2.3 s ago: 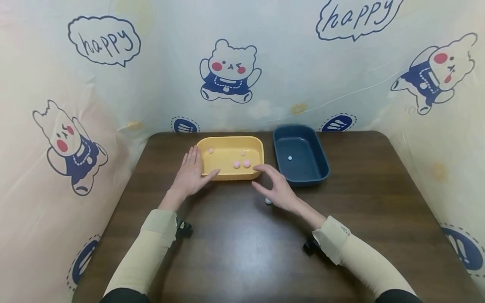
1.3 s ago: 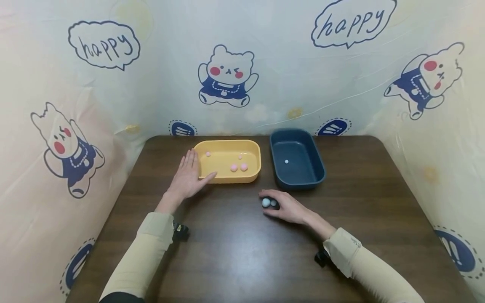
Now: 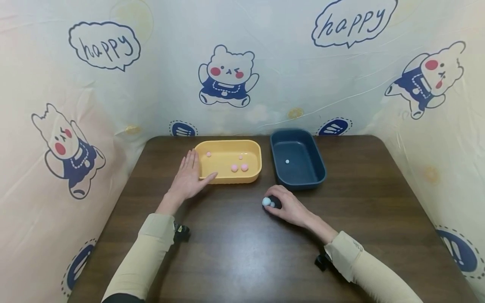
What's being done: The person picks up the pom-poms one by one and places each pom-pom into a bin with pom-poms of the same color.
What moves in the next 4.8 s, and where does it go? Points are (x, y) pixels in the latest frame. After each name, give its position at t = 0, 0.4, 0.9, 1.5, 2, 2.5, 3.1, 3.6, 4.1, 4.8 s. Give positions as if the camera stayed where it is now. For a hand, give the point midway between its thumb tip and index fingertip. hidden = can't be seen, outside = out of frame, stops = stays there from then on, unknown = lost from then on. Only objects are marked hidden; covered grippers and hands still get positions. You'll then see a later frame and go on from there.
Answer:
large light blue pom-pom: (266, 201) (268, 199) (273, 191) (275, 188) (276, 188) (284, 177) (289, 168) (292, 160) stops
right hand: (258, 204) (259, 202) (264, 194) (266, 190) (267, 190) (274, 179) (281, 169) (285, 161) (287, 156) (288, 160)

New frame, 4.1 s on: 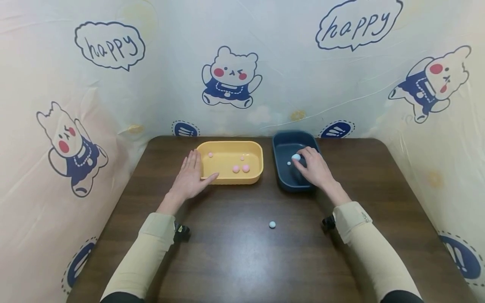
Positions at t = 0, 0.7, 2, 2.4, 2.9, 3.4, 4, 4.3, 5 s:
large light blue pom-pom: (296, 157) (297, 161) (284, 177) stops
right hand: (289, 158) (290, 162) (288, 167) (287, 171) (279, 183) (270, 206) (262, 224) (262, 226) (265, 228)

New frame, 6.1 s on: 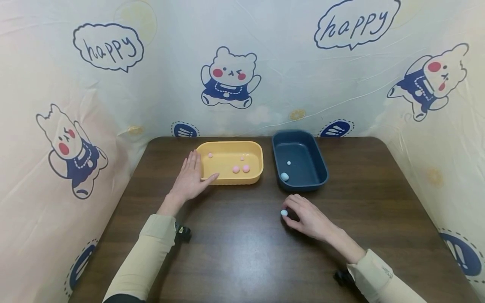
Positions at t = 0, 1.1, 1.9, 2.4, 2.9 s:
medium light blue pom-pom: (284, 213) (295, 188) (302, 164) (299, 163) (298, 161)
right hand: (275, 216) (287, 191) (295, 166) (292, 164) (291, 163)

